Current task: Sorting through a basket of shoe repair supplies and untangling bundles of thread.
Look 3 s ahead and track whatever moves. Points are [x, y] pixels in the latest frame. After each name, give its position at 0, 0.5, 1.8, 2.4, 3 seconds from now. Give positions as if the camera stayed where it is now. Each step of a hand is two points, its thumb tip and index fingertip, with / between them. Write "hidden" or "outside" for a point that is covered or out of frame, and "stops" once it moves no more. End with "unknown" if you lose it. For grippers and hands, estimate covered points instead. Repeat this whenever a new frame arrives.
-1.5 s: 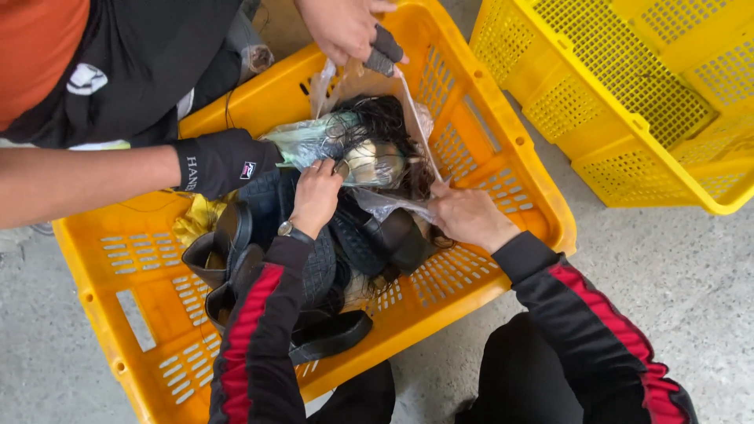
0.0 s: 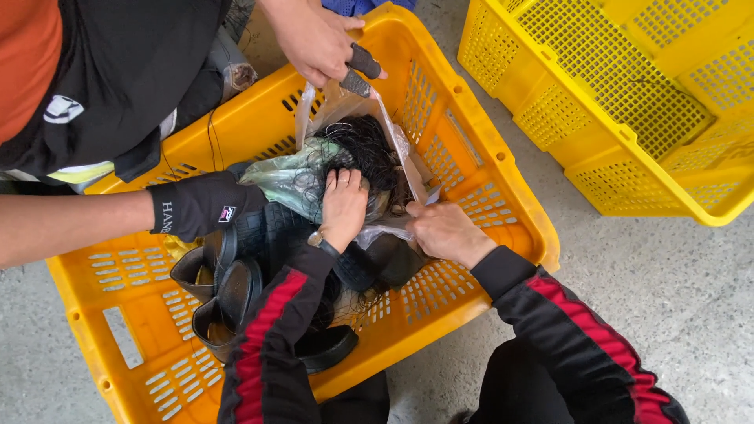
clear plastic bag: [398, 194] [392, 198] [349, 181] stops
tangled black thread bundle with pale green wrapping: [336, 163] [343, 146] [346, 146] hidden hidden
left hand: [364, 192]/[361, 182] [296, 112]/[312, 110] outside outside outside
right hand: [418, 234]/[425, 239] [421, 238]/[432, 242] [440, 359]/[428, 314] [470, 320]/[444, 303] outside/[328, 422]

